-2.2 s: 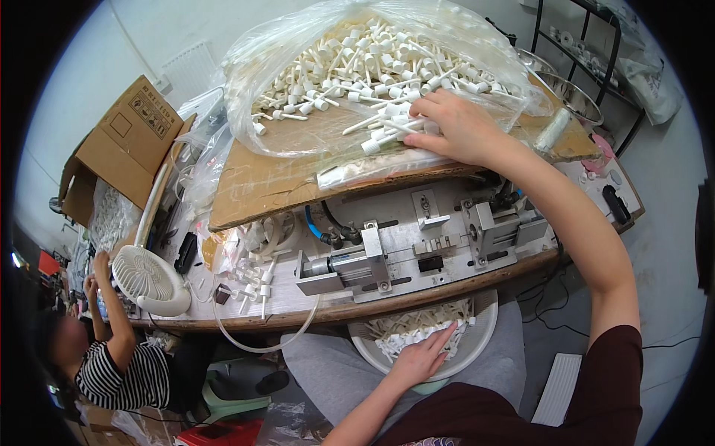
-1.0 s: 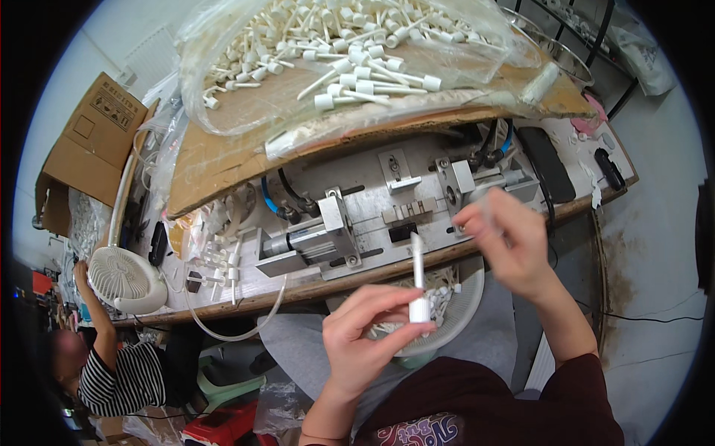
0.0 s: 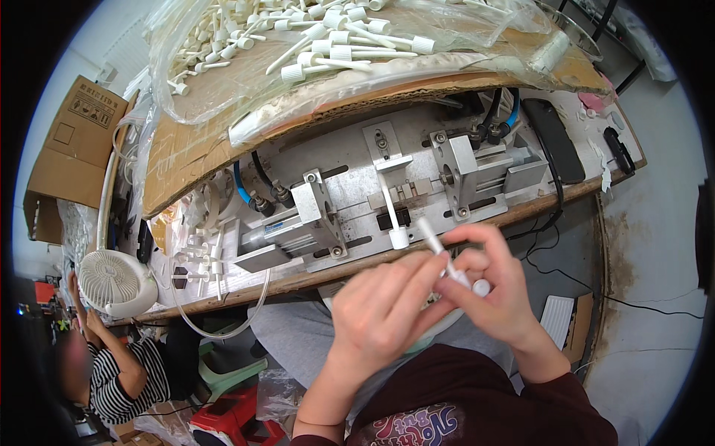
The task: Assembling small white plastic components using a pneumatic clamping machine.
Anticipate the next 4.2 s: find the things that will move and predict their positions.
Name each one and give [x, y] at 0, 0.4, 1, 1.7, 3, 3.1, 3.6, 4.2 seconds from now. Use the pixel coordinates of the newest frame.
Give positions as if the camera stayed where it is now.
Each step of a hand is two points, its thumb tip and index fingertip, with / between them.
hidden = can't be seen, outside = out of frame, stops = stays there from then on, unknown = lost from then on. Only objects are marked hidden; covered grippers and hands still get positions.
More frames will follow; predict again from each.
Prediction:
white plastic applicator wand: [444, 254] [393, 228] [392, 209] hidden hidden hidden hidden hidden
white plastic applicator wand: [481, 288] [500, 265] [488, 261] [390, 223] [422, 284] hidden hidden hidden
bunch of white plastic wands: [360, 47] [360, 47] [360, 47] [356, 49] [452, 188] [447, 229] [486, 230] [457, 248]
white plastic applicator wand: hidden hidden hidden hidden [410, 209] [413, 276] [389, 207] [393, 218]
white plastic applicator wand: hidden hidden hidden hidden hidden [437, 272] [480, 264] [446, 292]
left hand: [443, 289]/[441, 253] [399, 264]/[407, 235] [426, 281]/[416, 244] [393, 254]/[393, 232] [415, 298]/[406, 254] [404, 312]/[392, 259] [397, 256]/[402, 231] [450, 325]/[446, 281]
right hand: [437, 282]/[449, 233] [483, 286]/[480, 210] [470, 290]/[466, 259] [366, 50]/[356, 4] [463, 167]/[448, 148] [448, 232]/[438, 214] [478, 238]/[474, 205] [455, 254]/[446, 234]

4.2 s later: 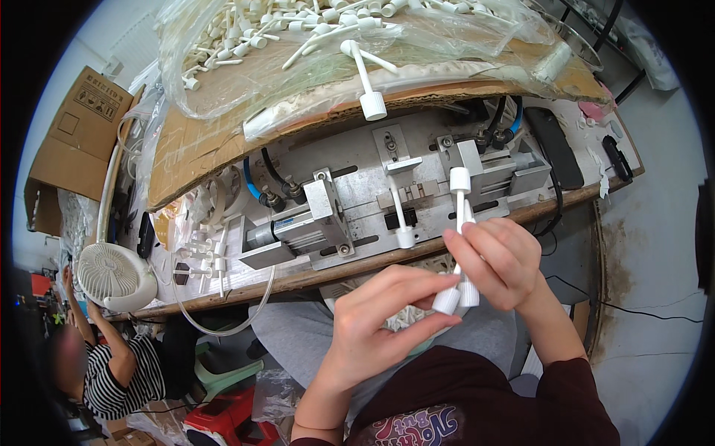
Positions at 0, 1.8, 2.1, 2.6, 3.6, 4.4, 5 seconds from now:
bunch of white plastic wands: [461, 248] [497, 271] [471, 273] hidden hidden hidden hidden
white plastic applicator wand: hidden hidden [459, 278] [397, 204] hidden hidden hidden
white plastic applicator wand: hidden hidden [479, 270] [494, 244] [395, 199] hidden hidden
white plastic applicator wand: [368, 89] [368, 89] [368, 89] [368, 89] [368, 99] [409, 236] [397, 202]
bunch of white plastic wands: hidden hidden hidden hidden hidden [344, 48] [395, 41]
left hand: [454, 322]/[452, 278] [408, 254]/[406, 231] [451, 319]/[453, 281] [408, 250]/[409, 228] [377, 136]/[373, 99] [412, 273]/[414, 252] [410, 251]/[409, 229]
right hand: [459, 254]/[451, 233] [479, 257]/[482, 232] [461, 265]/[459, 244] [458, 279]/[488, 228] [418, 250]/[414, 237] [339, 63]/[347, 37] [385, 52]/[381, 22]

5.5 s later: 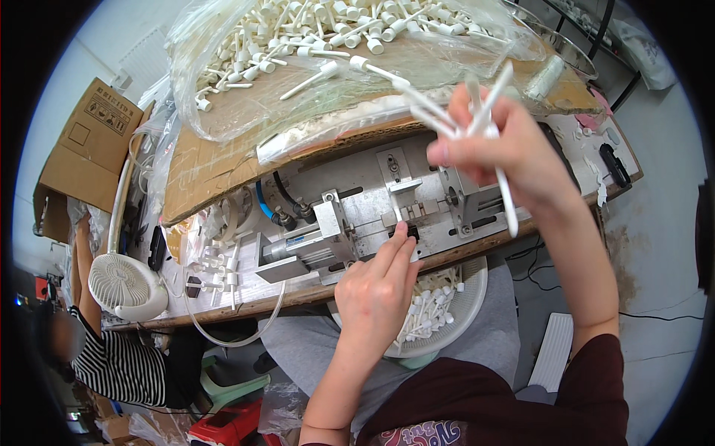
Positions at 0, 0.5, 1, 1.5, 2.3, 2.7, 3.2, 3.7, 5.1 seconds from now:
bunch of white plastic wands: [475, 132] [464, 273] [474, 278] [479, 269] [470, 270] [482, 270] [483, 269] [488, 270] hidden
white plastic applicator wand: hidden [465, 257] [434, 287] [404, 228] [408, 270] hidden hidden hidden hidden
white plastic applicator wand: hidden hidden hidden hidden [451, 267] [410, 234] [402, 224] [405, 230] hidden
white plastic applicator wand: hidden hidden hidden hidden hidden [462, 246] [463, 247] [466, 251] [407, 233]
left hand: [416, 264]/[409, 243] [446, 305]/[447, 284] [415, 321]/[419, 295] [407, 264]/[408, 248] [440, 307]/[449, 286] [405, 271]/[411, 251] [408, 265]/[409, 247] [415, 275]/[411, 251] [444, 314]/[447, 277]
right hand: [428, 154]/[459, 132] [434, 315]/[449, 278] [457, 285]/[466, 276] [469, 267]/[473, 259] [462, 257]/[455, 232] [478, 257]/[462, 235] [483, 261]/[465, 241] [485, 258]/[469, 235] [440, 290]/[428, 302]

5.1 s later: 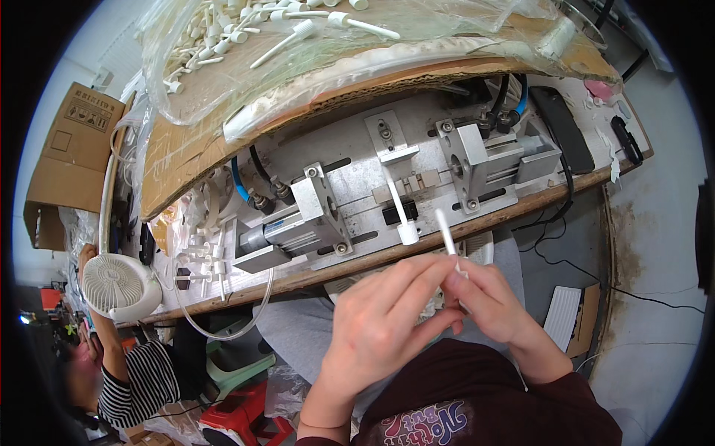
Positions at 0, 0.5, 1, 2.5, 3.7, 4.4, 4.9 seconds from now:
white plastic applicator wand: [451, 248] [400, 227] [396, 201] hidden hidden hidden hidden
white plastic applicator wand: hidden [493, 269] [496, 259] [400, 207] hidden hidden hidden
white plastic applicator wand: hidden hidden hidden hidden [299, 37] [399, 223] [395, 195]
white plastic applicator wand: hidden hidden hidden hidden hidden [491, 232] [518, 228]
left hand: [446, 303]/[449, 263] [411, 266]/[405, 236] [411, 248]/[403, 221] [431, 290]/[426, 246] [435, 330]/[443, 307] [405, 266]/[406, 241] [411, 246]/[411, 220]
right hand: [442, 276]/[428, 288] [487, 265]/[461, 245] [504, 260]/[499, 192] [395, 92]/[391, 39] [315, 46]/[328, 33] [481, 237]/[455, 190] [509, 254]/[512, 221]

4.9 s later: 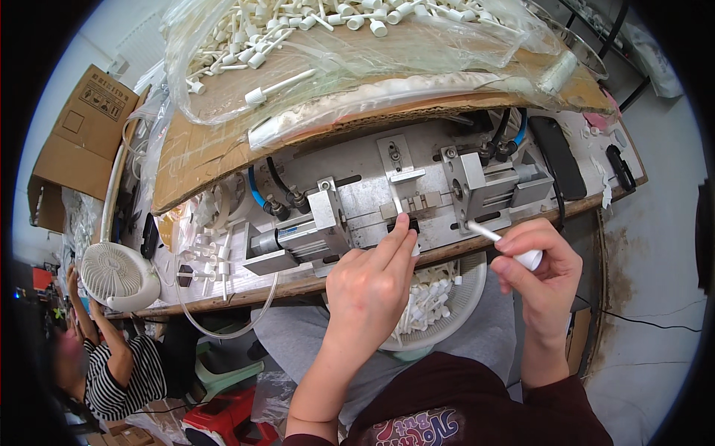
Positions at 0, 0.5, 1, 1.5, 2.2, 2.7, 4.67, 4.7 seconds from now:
white plastic applicator wand: [400, 212] [405, 258] hidden hidden hidden hidden hidden hidden
white plastic applicator wand: [508, 245] [426, 242] [398, 210] [376, 288] hidden hidden hidden hidden
white plastic applicator wand: [275, 88] [275, 88] [281, 78] [237, 224] [365, 294] [402, 242] [334, 289] [332, 287]
bunch of white plastic wands: hidden hidden hidden hidden [272, 59] [353, 73] hidden hidden
left hand: [411, 259]/[413, 236] [288, 110]/[268, 86] [284, 91]/[272, 85] [276, 251]/[241, 233] [377, 327]/[368, 303] [411, 275]/[406, 254] [339, 288]/[373, 278] [337, 286]/[370, 276]
right hand: [500, 269]/[503, 240] [435, 280]/[434, 260] [416, 258]/[410, 244] [273, 61]/[282, 45] [275, 73]/[275, 58] [386, 77]/[363, 43] [366, 354]/[341, 355] [363, 355]/[338, 356]

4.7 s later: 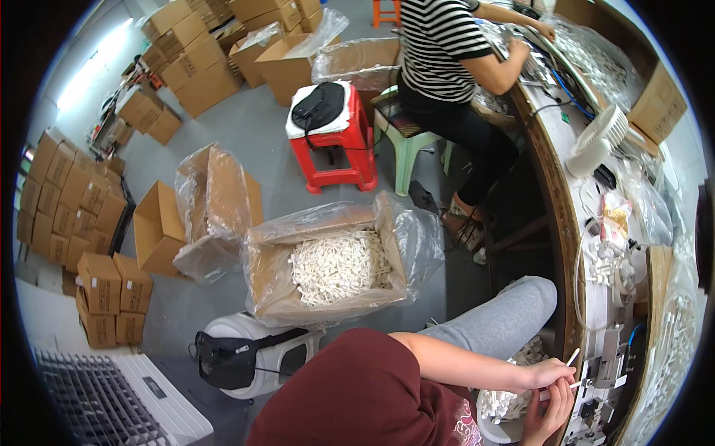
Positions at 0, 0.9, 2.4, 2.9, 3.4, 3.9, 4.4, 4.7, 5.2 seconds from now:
white plastic applicator wand: [569, 362] [570, 351] [580, 384] [588, 388] [584, 404] [593, 406] [592, 408] [593, 405] [600, 411]
white plastic applicator wand: [561, 389] hidden [554, 425] [578, 418] [590, 408] [594, 410] hidden hidden hidden
bunch of white plastic wands: hidden hidden hidden [648, 389] [648, 389] [648, 389] [646, 383] [648, 387] [610, 441]
left hand: [574, 370]/[570, 390] [574, 352]/[569, 377] [562, 402]/[596, 377] [566, 400]/[590, 389] [564, 410]/[584, 407] [574, 413]/[593, 411] [572, 411]/[583, 412] [570, 412]/[580, 413] [576, 427]/[594, 421]
right hand: [538, 389]/[554, 380] [542, 387]/[554, 368] [540, 428]/[552, 428] [562, 422]/[575, 423] [572, 418]/[575, 419] [575, 418]/[583, 418] [646, 384]/[652, 387] [646, 390]/[651, 391] [619, 434]/[624, 424]

